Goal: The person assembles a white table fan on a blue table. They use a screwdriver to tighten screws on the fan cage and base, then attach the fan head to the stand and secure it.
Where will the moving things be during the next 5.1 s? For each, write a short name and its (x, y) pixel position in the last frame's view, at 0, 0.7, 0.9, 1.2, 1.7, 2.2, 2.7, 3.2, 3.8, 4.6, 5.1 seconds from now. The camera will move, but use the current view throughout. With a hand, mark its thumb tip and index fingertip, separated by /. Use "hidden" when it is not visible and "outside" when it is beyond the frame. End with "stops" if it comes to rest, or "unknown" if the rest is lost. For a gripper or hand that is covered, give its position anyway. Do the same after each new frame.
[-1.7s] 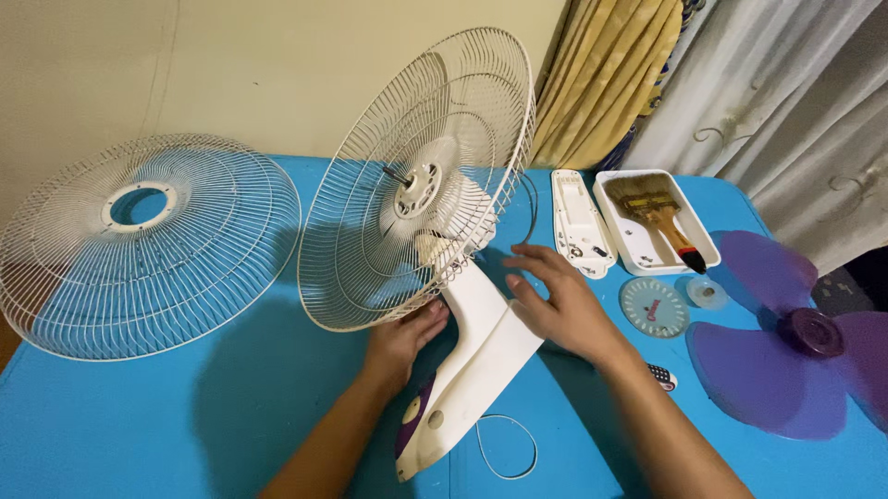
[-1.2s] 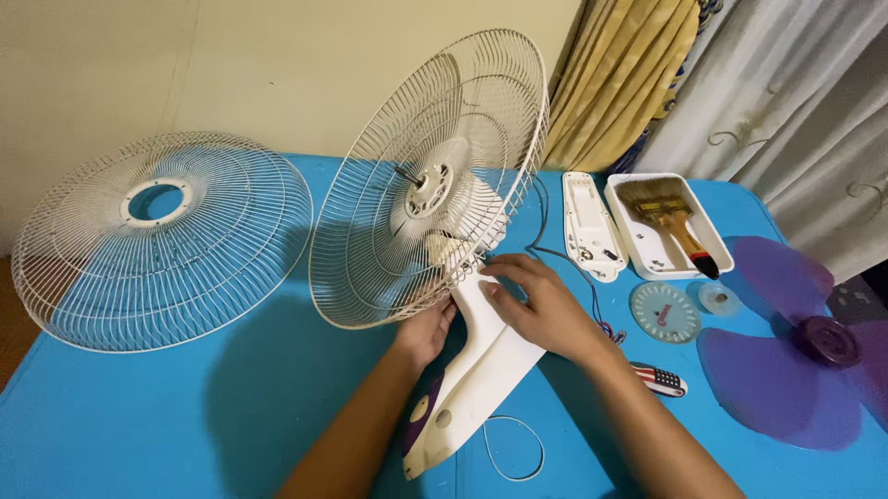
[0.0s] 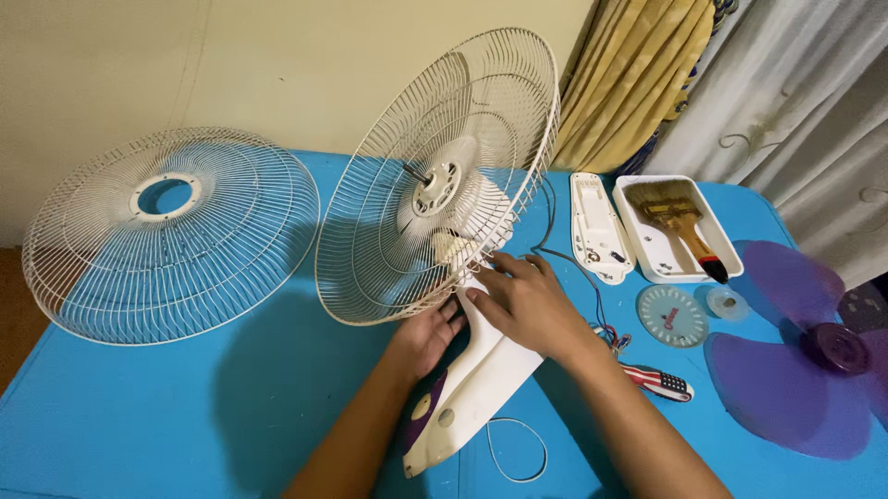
screwdriver with stars-and-stripes handle: (640, 376) (640, 376) (640, 376) (640, 376) (649, 375) (656, 375) (643, 380) (689, 312) (541, 233) (500, 232) (502, 238)
left hand: (440, 286)/(453, 278) (457, 292)/(462, 275) (458, 296)/(473, 287) (467, 300)/(480, 283) (473, 302)/(476, 282) (479, 297)/(476, 277) (477, 296)/(476, 280) (477, 299)/(475, 283) (474, 298)/(472, 281) stops
right hand: (475, 299)/(477, 271) (478, 299)/(478, 274) (479, 299)/(479, 272) (493, 288)/(482, 277) (569, 303)/(563, 285) (632, 379)/(657, 349) (645, 394)/(646, 371) (688, 319)/(710, 280) (548, 238)/(581, 202) (528, 232)/(550, 187) (536, 237)/(549, 195)

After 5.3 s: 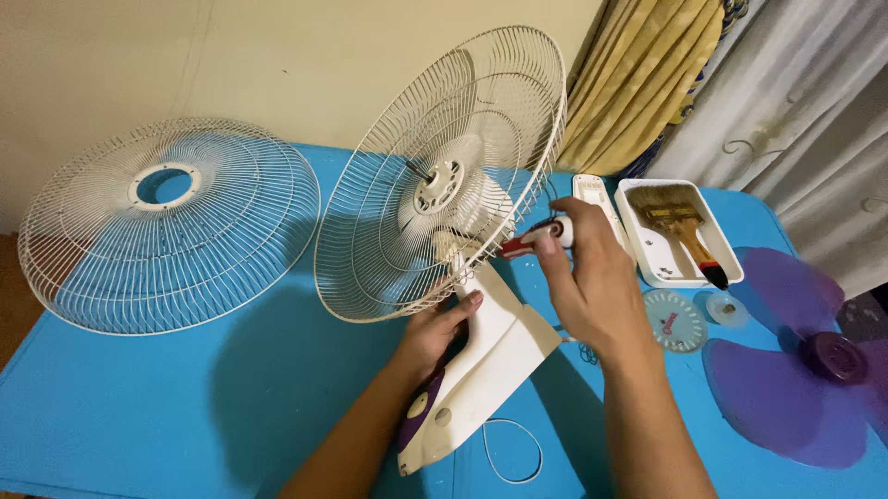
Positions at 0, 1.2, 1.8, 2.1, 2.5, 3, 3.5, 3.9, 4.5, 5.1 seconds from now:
right hand: (544, 234)/(556, 200) (560, 249)/(563, 200) (552, 244)/(562, 216) (548, 250)/(558, 215) (557, 238)/(562, 217) (554, 233)/(560, 198) (543, 235)/(551, 213) (555, 246)/(549, 230) (538, 239)/(555, 208) (535, 241)/(564, 217)

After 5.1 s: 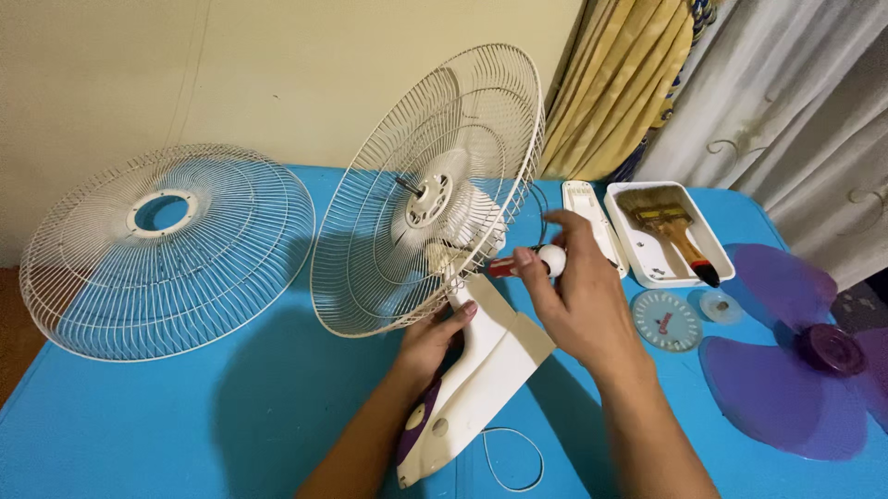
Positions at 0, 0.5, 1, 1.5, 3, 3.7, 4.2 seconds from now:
right hand: (519, 248)/(547, 224) (526, 267)/(532, 238) (529, 261)/(547, 244) (540, 250)/(553, 212) (545, 254)/(564, 242) (541, 254)/(549, 225) (517, 241)/(524, 213)

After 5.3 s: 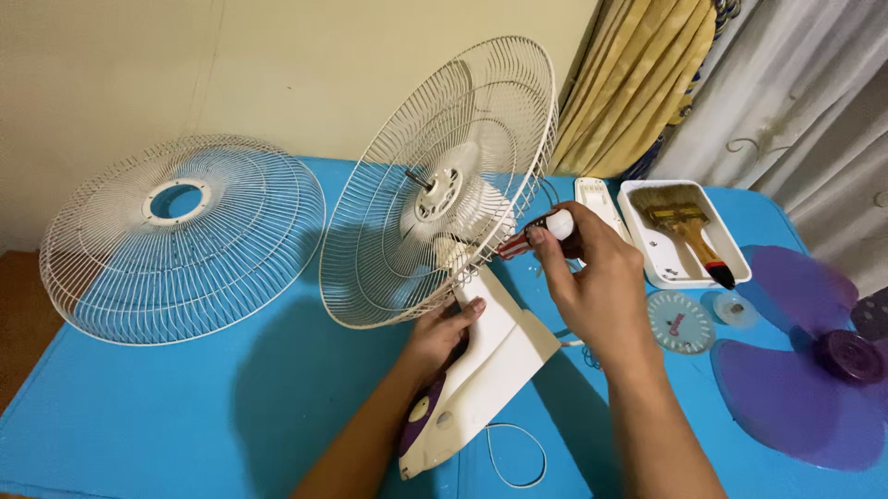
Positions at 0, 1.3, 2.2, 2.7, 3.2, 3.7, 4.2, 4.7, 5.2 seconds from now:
screwdriver with stars-and-stripes handle: (523, 240) (519, 233) (521, 241) (521, 235) (546, 235) (571, 278) (563, 276) (567, 272) (536, 289)
left hand: (478, 307)/(480, 295) (473, 303)/(475, 292) (481, 309)/(482, 292) (482, 306)/(484, 293) (481, 305)/(482, 294) (512, 328)/(485, 297) (496, 322)/(498, 305) (477, 321)/(486, 303) (474, 322)/(484, 309)
right hand: (536, 231)/(547, 223) (533, 230)/(545, 198) (536, 235)/(547, 211) (529, 218)/(560, 214) (581, 223)/(585, 215) (572, 299)/(591, 289) (570, 289)/(576, 278) (583, 300)/(578, 266) (553, 328)/(533, 277)

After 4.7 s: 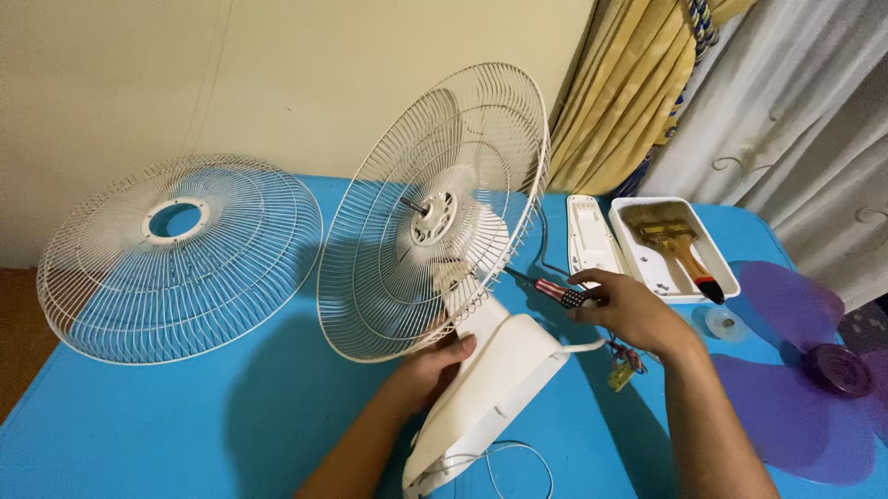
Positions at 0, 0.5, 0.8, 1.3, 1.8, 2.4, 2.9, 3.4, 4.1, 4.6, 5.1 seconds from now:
white table fan with rear cage and stand: (454, 274) (453, 277) (451, 274) (452, 273) (451, 274) (453, 273) (453, 270) (455, 270) (453, 266) (455, 268) (455, 230)
screwdriver with stars-and-stripes handle: (556, 292) (528, 309) (528, 310) (530, 314) (515, 315) stops
left hand: (471, 341)/(479, 324) (467, 343)/(478, 329) (479, 346)/(480, 326) (496, 347)/(491, 333) (441, 324)/(451, 310) (496, 365)/(467, 312) (421, 377)/(392, 343) (415, 339)/(420, 313) (413, 340)/(418, 310) (417, 341)/(421, 315) (412, 308)/(410, 289)
right hand: (574, 319)/(568, 285) (546, 347)/(526, 296) (538, 345)/(529, 299) (543, 350)/(536, 304) (511, 315)/(519, 292) (513, 320)/(512, 322) (544, 319)/(527, 309) (533, 342)/(526, 306) (522, 342)/(516, 270) (514, 329)/(500, 276) (493, 312)/(469, 222)

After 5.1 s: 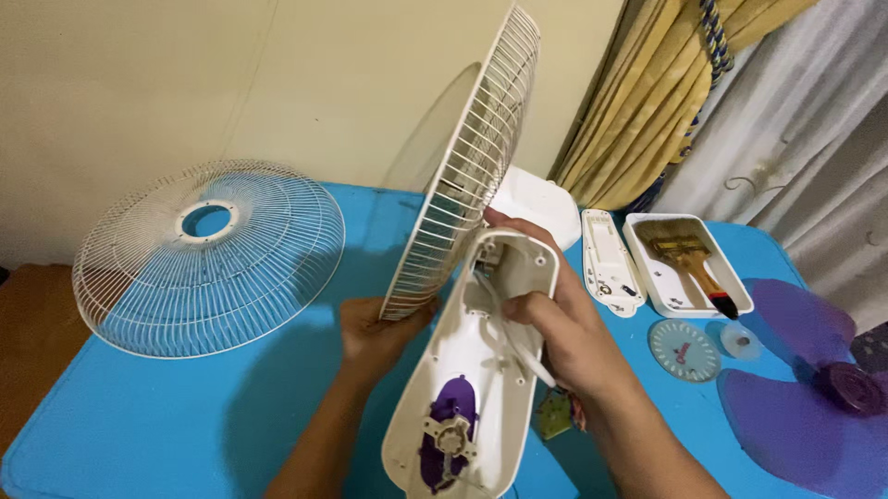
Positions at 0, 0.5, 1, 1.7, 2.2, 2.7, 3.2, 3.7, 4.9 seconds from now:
white table fan with rear cage and stand: (479, 236) (419, 223) (380, 232) (386, 237) (390, 229) (386, 226) (365, 227) (369, 239) (376, 235)
left hand: (432, 310)/(431, 292) (349, 313)/(369, 301) (323, 259)/(344, 252) (323, 268)/(354, 268) (319, 289)/(363, 303) (282, 264)/(309, 247) (323, 312)/(248, 205) (331, 302)/(271, 248) (305, 299)/(277, 256)
right hand: (517, 313)/(495, 227) (426, 291)/(404, 209) (401, 274)/(376, 214) (409, 285)/(380, 219) (386, 276)/(341, 222) (338, 273)/(308, 231) (278, 246)/(256, 218) (323, 259)/(274, 222) (466, 177)/(511, 124)

